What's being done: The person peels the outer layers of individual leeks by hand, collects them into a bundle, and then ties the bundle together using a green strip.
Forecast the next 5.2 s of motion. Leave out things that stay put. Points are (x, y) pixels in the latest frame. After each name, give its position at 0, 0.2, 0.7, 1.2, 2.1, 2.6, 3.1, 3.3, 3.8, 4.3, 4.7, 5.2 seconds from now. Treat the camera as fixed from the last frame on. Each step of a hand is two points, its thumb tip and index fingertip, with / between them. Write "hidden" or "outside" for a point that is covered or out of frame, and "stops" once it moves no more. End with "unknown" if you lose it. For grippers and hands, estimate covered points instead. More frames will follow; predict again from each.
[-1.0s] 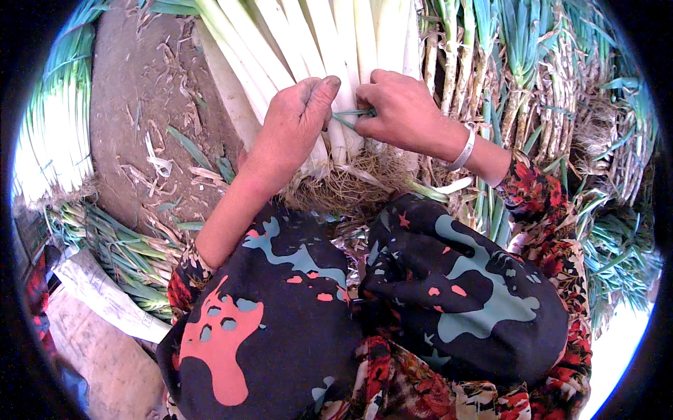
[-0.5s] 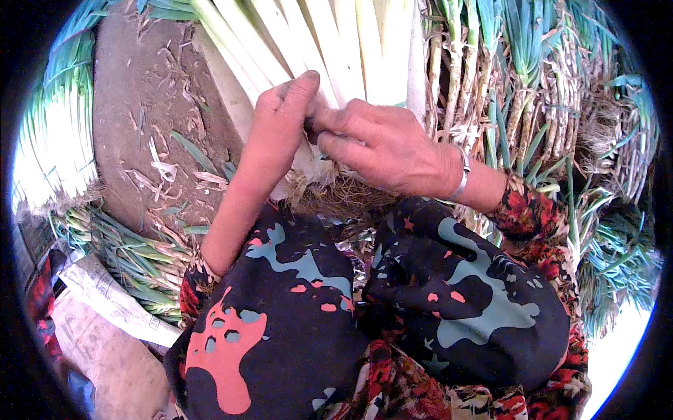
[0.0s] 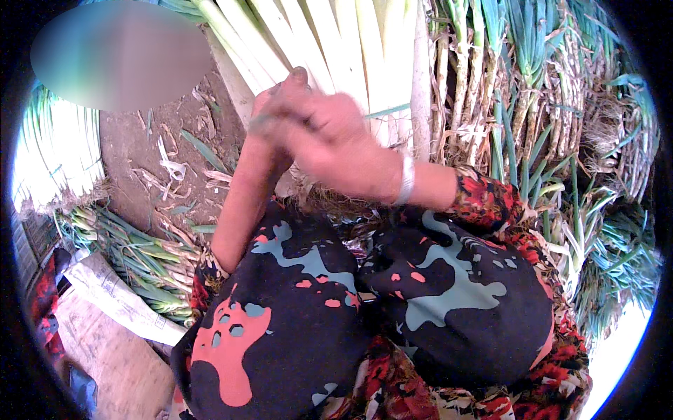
green tying strip: (381, 111) (339, 116) (349, 116) (338, 121) (335, 108) (329, 127) (338, 123) (323, 125) (354, 121) (349, 121) (381, 110) (381, 110)
single leek: hidden hidden hidden hidden hidden hidden hidden hidden hidden hidden (542, 97) (526, 105)
left hand: (295, 82)/(314, 86) (294, 83)/(322, 77) (321, 90)/(328, 84) (280, 90)/(264, 61) (346, 116)/(339, 117) (325, 129)/(324, 123) (331, 129)/(330, 124) (331, 125)/(335, 115) (338, 120)/(338, 104) (305, 123)/(307, 116) (345, 94)/(345, 66) (359, 90)/(357, 87)
right hand: (278, 123)/(273, 120) (354, 54)/(343, 59) (372, 75)/(363, 75) (353, 110)/(341, 110) (341, 89)/(330, 79) (338, 141)/(346, 141) (352, 128)/(348, 112) (353, 124)/(353, 115) (366, 121)/(361, 109) (381, 123)/(385, 117) (383, 145)/(387, 140) (507, 131)/(511, 139)

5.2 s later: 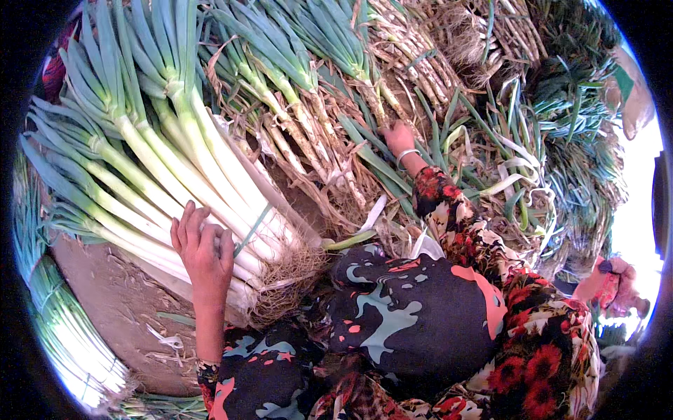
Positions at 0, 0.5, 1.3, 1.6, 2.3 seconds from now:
single leek: (372, 100) (431, 132) (550, 225) (518, 259) (353, 148)
left hand: (223, 235)/(219, 236) (221, 238)/(212, 233) (510, 73)/(482, 50) (434, 1)/outside unknown
right hand: (382, 128)/(392, 130) (436, 171)/(435, 179) (506, 193)/(485, 167) (470, 250)/(467, 223) (477, 256)/(468, 240)

